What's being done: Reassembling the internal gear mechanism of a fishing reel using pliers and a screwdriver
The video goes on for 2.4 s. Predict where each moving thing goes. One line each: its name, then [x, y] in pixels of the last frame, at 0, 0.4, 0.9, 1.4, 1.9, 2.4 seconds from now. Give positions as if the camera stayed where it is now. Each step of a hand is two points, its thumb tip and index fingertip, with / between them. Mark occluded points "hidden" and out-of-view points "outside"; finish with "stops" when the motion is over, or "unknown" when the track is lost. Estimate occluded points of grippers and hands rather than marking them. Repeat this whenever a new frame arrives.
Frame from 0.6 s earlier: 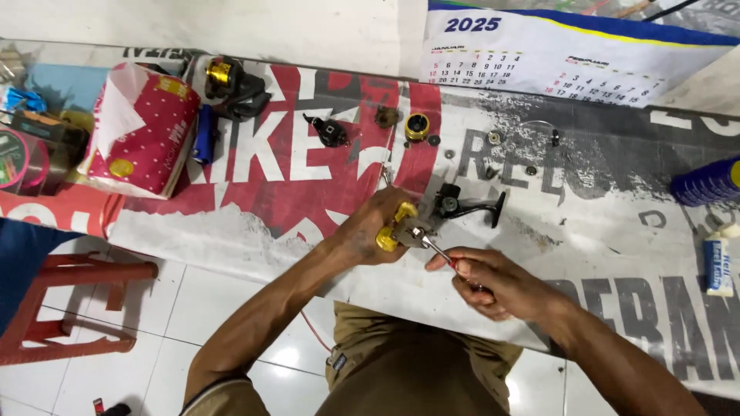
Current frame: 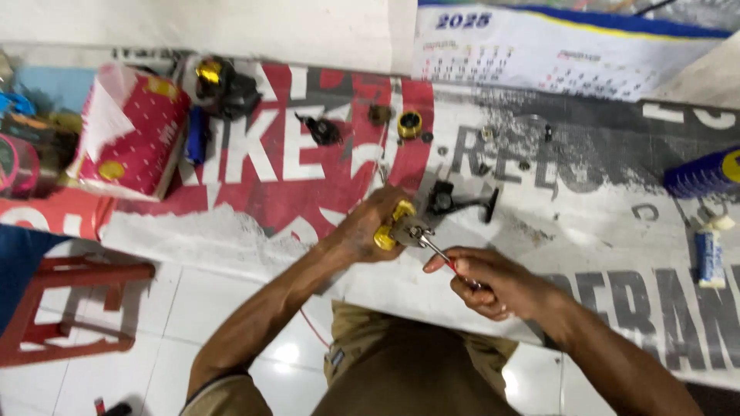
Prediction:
red-handled screwdriver: [450, 262] [449, 254] [451, 246] [450, 243] [461, 263] [459, 272]
right hand: [461, 267]/[433, 270] [458, 262]/[436, 243] [462, 253]/[437, 234] [465, 255]/[442, 232] [464, 264]/[436, 262] [466, 265]/[439, 282]

